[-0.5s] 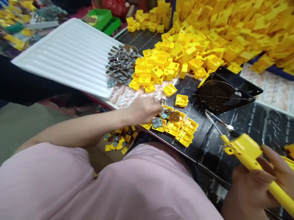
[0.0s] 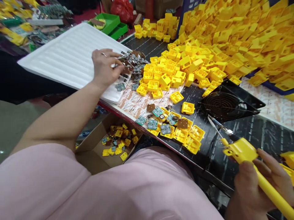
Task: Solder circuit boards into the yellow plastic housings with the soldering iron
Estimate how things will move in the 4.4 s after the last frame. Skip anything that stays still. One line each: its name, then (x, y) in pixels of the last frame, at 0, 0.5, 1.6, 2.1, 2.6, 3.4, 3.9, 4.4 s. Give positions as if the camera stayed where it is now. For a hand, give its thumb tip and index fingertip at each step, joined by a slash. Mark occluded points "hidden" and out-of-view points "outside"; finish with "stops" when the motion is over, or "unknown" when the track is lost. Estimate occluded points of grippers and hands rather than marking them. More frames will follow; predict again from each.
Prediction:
yellow soldering iron: (255, 172) hidden (266, 170) (253, 167) outside (239, 194) (263, 208) (256, 202)
small circuit board: (123, 67) (190, 123) (202, 153) (199, 154) hidden hidden hidden hidden
left hand: (131, 66)/(125, 69) (202, 116)/(195, 114) (231, 156)/(214, 146) (224, 159)/(206, 147) (189, 132)/(186, 134) (187, 132)/(180, 132) (189, 133)/(182, 133) (190, 134)/(183, 134)

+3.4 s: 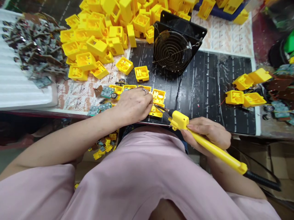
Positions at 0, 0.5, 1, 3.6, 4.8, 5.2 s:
yellow soldering iron: (195, 134) (211, 136) (206, 134) (209, 137) (211, 134) (203, 123)
left hand: (148, 101)/(144, 104) (149, 101)/(146, 104) (151, 101)/(147, 105) (148, 109)/(145, 109) (150, 105)/(145, 111) (154, 102)/(149, 108)
right hand: (182, 128)/(189, 133) (190, 127)/(198, 133) (189, 127)/(208, 112) (192, 131)/(198, 121) (194, 126)/(203, 118) unknown

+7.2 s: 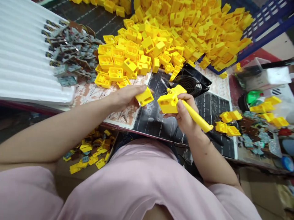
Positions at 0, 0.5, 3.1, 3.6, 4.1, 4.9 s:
yellow soldering iron: (186, 106) (186, 112) (169, 95) (160, 87) (163, 93) (175, 90)
yellow plastic housing: (145, 97) (144, 110) (148, 122) stops
yellow plastic housing: (168, 104) (166, 107) (160, 126) stops
yellow plastic housing: hidden hidden (126, 93) (125, 96) (132, 98) (140, 99)
yellow plastic housing: hidden hidden (143, 92) (147, 94) (149, 99) (158, 97)
left hand: (149, 89)/(153, 95) (144, 102)/(157, 109) (125, 86)/(133, 92) (120, 92)/(135, 98) (137, 96)/(140, 96) (149, 103)/(149, 97)
right hand: (176, 104)/(175, 99) (176, 106)/(173, 102) (153, 100)/(154, 92) (145, 91)/(148, 87) (151, 92)/(152, 93) (160, 95)/(161, 90)

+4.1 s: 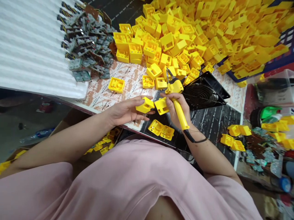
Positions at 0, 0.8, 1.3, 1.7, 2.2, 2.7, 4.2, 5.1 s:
yellow soldering iron: (177, 102) (192, 102) (182, 112) (188, 111) (188, 108) (170, 82) (180, 100) (177, 104)
yellow plastic housing: (145, 105) (153, 106) (148, 106) (159, 107) (160, 118) stops
yellow plastic housing: (162, 106) (171, 105) (169, 113) (177, 114) (173, 120) stops
yellow plastic housing: (148, 82) (148, 82) (148, 82) (148, 82) (150, 81) (145, 83) (155, 103) (155, 103)
yellow plastic housing: (161, 83) (161, 83) (161, 83) (161, 83) (161, 83) (162, 84) (171, 95) (168, 104)
yellow plastic housing: (154, 71) (154, 71) (154, 71) (154, 71) (154, 71) (154, 71) (154, 71) (149, 87)
left hand: (150, 101)/(152, 100) (161, 108)/(160, 101) (144, 109)/(150, 97) (157, 104)/(160, 98) (152, 92)/(147, 90) (142, 69)/(147, 88) (152, 105)/(154, 99) (150, 83)/(152, 88)
right hand: (166, 100)/(165, 98) (174, 105)/(176, 98) (167, 121)/(168, 112) (173, 116)/(174, 108) (173, 111)/(173, 103) (160, 90)/(158, 81) (174, 99)/(169, 96) (170, 103)/(166, 100)

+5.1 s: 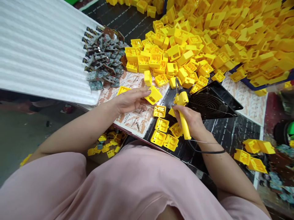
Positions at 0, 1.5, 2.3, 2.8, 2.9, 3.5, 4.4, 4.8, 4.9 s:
yellow soldering iron: (182, 113) (185, 107) (193, 115) (190, 135) (193, 134) (196, 132) stops
yellow plastic housing: (159, 111) (163, 105) (167, 118) stops
yellow plastic housing: (173, 112) (177, 110) (179, 118) stops
yellow plastic housing: (153, 95) (145, 137) stops
yellow plastic housing: (148, 78) (148, 78) (145, 83) (157, 98) (155, 100) (150, 120) stops
yellow plastic housing: (123, 90) (123, 90) (123, 90) (123, 90) (123, 90) (123, 90) (150, 94) (155, 98) (156, 99)
left hand: (154, 93)/(157, 96) (161, 105)/(158, 99) (146, 83)/(143, 76) (159, 91)/(159, 97) (154, 90)/(158, 98) (152, 122)/(158, 112) (149, 85)/(155, 98) (160, 91)/(160, 102) (160, 93)/(161, 100)
right hand: (175, 112)/(171, 109) (173, 112)/(174, 106) (182, 118)/(181, 112) (179, 138)/(179, 131) (181, 137)/(181, 129) (182, 131)/(182, 126) (182, 129)/(181, 124) stops

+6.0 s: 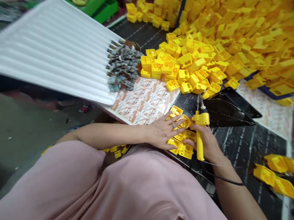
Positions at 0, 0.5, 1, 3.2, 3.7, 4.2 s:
yellow soldering iron: (199, 132) (205, 143) (213, 158) (214, 180) (197, 176) (192, 178)
small circuit board: hidden hidden (129, 93) (149, 128) hidden hidden
left hand: (175, 149)/(184, 129) (123, 93)/(121, 94) (135, 87)/(132, 90) (155, 128)/(154, 130) stops

